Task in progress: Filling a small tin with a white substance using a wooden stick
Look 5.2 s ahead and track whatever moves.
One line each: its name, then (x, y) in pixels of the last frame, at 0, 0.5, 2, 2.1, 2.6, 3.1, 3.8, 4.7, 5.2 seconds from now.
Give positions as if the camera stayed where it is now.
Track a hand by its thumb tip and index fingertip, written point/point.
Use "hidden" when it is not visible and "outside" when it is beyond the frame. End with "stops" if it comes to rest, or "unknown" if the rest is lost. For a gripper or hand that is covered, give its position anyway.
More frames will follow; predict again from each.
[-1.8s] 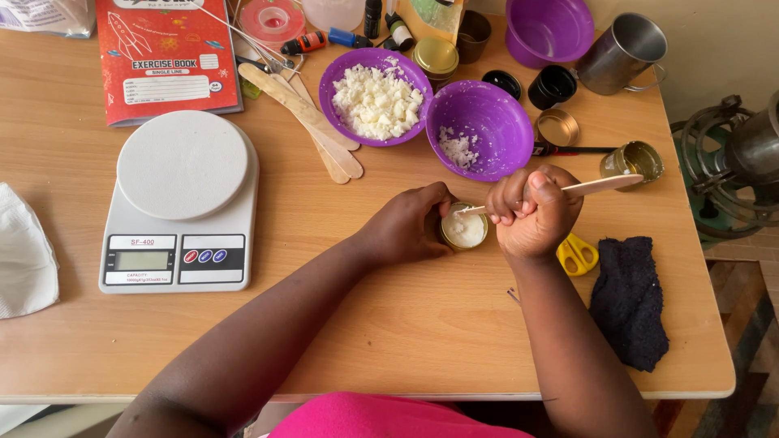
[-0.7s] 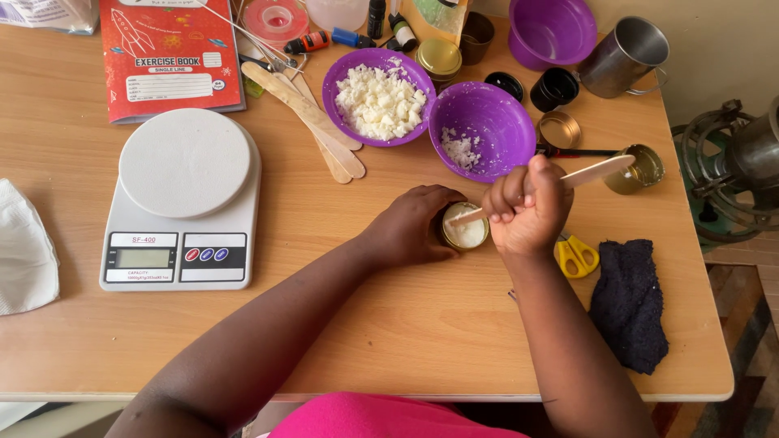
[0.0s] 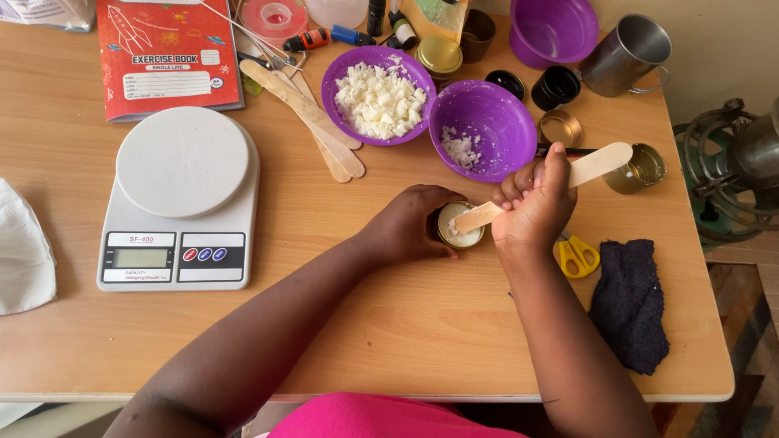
wooden stick with a cut end: (543, 187) (538, 188) (547, 183) (543, 187) (539, 190) (537, 189) (523, 181) (544, 189) (530, 187)
right hand: (556, 142)/(538, 187) (557, 142)/(538, 183) (555, 143)/(547, 186) (550, 146)/(542, 187) (548, 147)/(538, 187) (547, 148)/(537, 189) (532, 147)/(533, 184) (551, 148)/(541, 189) (530, 159)/(530, 201)

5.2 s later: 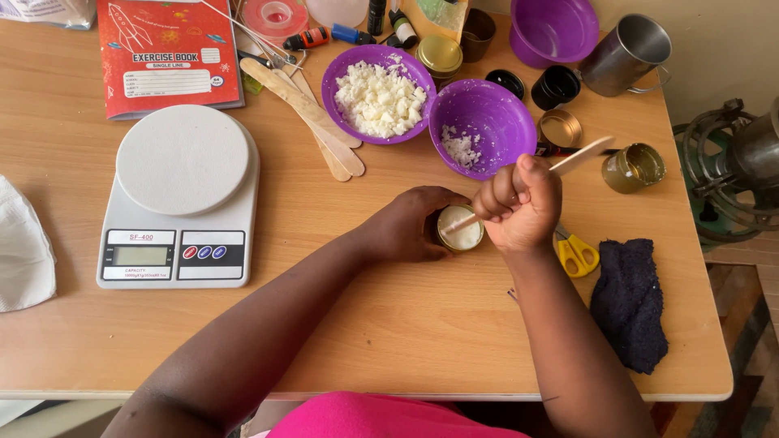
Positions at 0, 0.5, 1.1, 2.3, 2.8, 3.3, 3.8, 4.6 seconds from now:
wooden stick with a cut end: (528, 186) (533, 183) (534, 188) (524, 183) (542, 187) (535, 186) (534, 183) (545, 188)
left hand: (448, 258)/(468, 205) (461, 270)/(467, 203) (459, 269)/(472, 206) (459, 267)/(472, 202) (452, 259)/(458, 198) (448, 255)/(465, 202) (447, 255)/(470, 204) (461, 271)/(470, 199)
right hand: (528, 158)/(529, 200) (533, 144)/(534, 185) (541, 143)/(535, 183) (524, 161)/(528, 196) (551, 145)/(540, 187) (546, 147)/(535, 185) (537, 155)/(539, 195) (557, 147)/(545, 187)

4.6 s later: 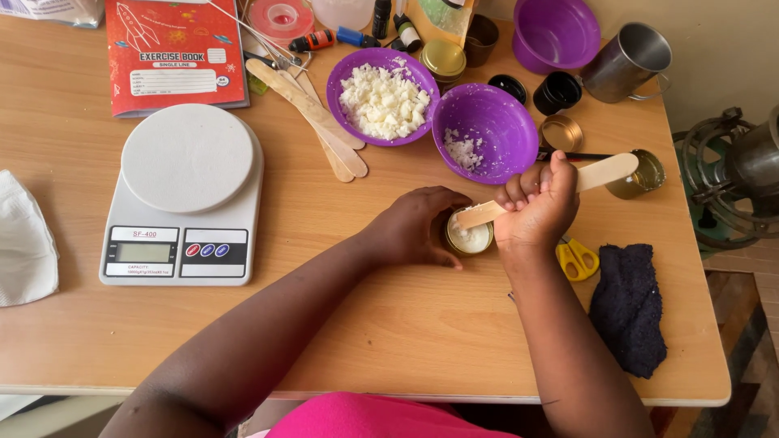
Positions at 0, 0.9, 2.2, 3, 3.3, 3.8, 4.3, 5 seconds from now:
small round gold tin: (470, 231) (466, 230) (465, 231) (464, 233) (466, 238) (464, 238) (463, 186) (499, 102)
wooden stick with a cut end: (547, 191) (543, 189) (538, 190) (526, 188) (551, 185) (546, 191) (578, 212) (559, 179)
left hand: (462, 272)/(472, 201) (456, 266)/(469, 207) (459, 267)/(472, 208) (457, 270)/(469, 209) (452, 274)/(475, 203) (457, 270)/(469, 213) (461, 210)/(465, 154) (479, 121)/(514, 82)
right hand: (558, 151)/(547, 191) (554, 149)/(545, 187) (547, 149)/(541, 185) (519, 176)/(531, 205) (545, 165)/(552, 199) (534, 166)/(539, 204) (549, 194)/(525, 213) (555, 150)/(524, 151)

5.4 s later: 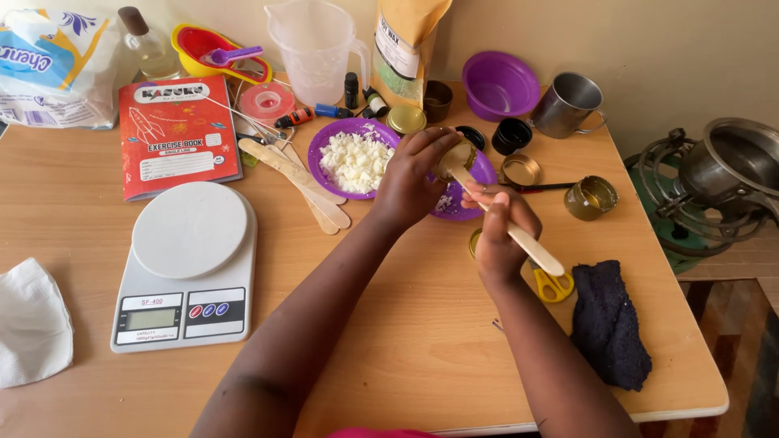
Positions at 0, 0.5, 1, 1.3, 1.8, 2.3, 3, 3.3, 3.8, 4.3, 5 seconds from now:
small round gold tin: (455, 155) (454, 154) (458, 154) (459, 158) (459, 160) (463, 162) (439, 134) (428, 161) (413, 278) stops
wooden stick with a cut end: (506, 219) (506, 218) (506, 222) (517, 219) (519, 215) (523, 216) (542, 204) (527, 202) (517, 189) stops
left hand: (446, 169)/(460, 134) (438, 170)/(465, 144) (437, 161)/(469, 143) (441, 164)/(474, 151) (445, 165)/(475, 154) (449, 168)/(478, 159) (421, 148)/(449, 122) (440, 183)/(418, 138) (412, 310)/(404, 259) (269, 163)/(284, 145) (267, 154)/(278, 157)
right hand: (500, 193)/(473, 195) (493, 192)/(470, 196) (491, 193)/(470, 203) (508, 187)/(486, 195) (504, 186)/(483, 202) (505, 188)/(486, 207) (556, 179)/(517, 195) (530, 175)/(503, 190) (523, 171)/(503, 170) (526, 185)/(522, 178) (525, 188)/(541, 189)

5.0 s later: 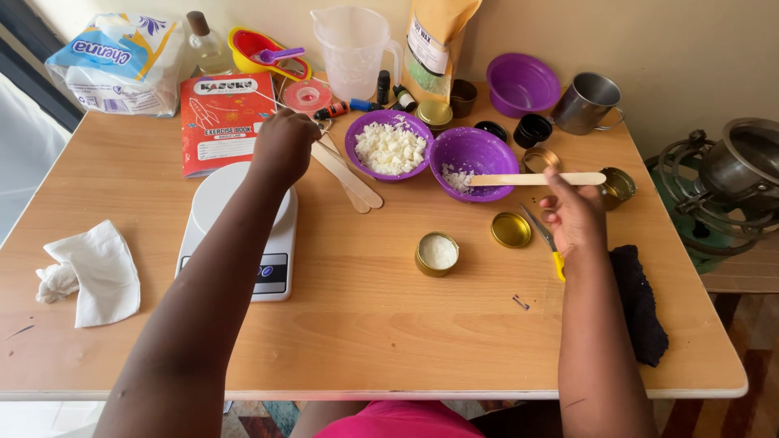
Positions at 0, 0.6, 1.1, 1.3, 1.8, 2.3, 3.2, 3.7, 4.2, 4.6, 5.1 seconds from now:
wooden stick with rounded ends: (324, 146) (394, 140) (509, 166) (498, 170) (512, 182) (494, 190) (500, 199) (500, 199) (499, 199) (496, 202) (502, 201)
left hand: (308, 141)/(317, 144) (386, 176)/(383, 165) (448, 217)/(434, 178) (447, 273)/(447, 215) (446, 279)/(451, 225) stops
right hand: (545, 173)/(559, 175) (666, 203)/(647, 187) (508, 152)/(495, 150) (511, 144)/(499, 149) (532, 152)/(509, 163) (499, 159)/(502, 161) (553, 158)/(521, 184) (552, 160)/(521, 185) (552, 160)/(520, 186) (548, 160)/(517, 189) (555, 160)/(524, 186)

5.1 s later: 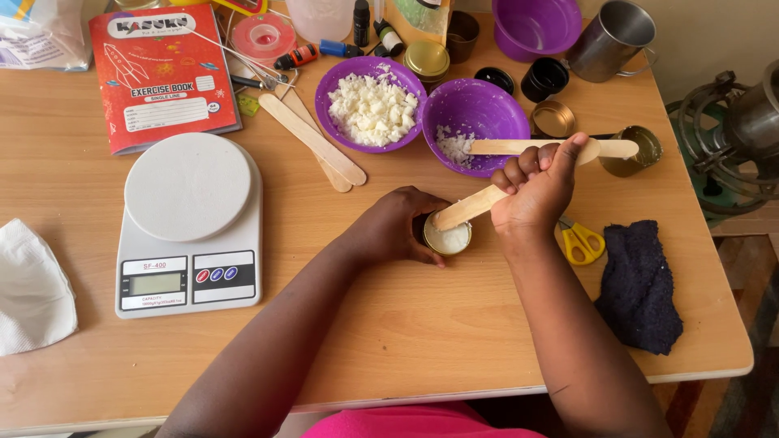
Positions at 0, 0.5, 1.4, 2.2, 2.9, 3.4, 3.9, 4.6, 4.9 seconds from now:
right hand: (587, 133)/(543, 165) (586, 135)/(540, 168) (570, 137)/(529, 170) (579, 135)/(537, 170) (569, 138)/(529, 171) (584, 134)/(539, 169) (578, 135)/(534, 170) (568, 146)/(530, 176) (572, 143)/(532, 174)

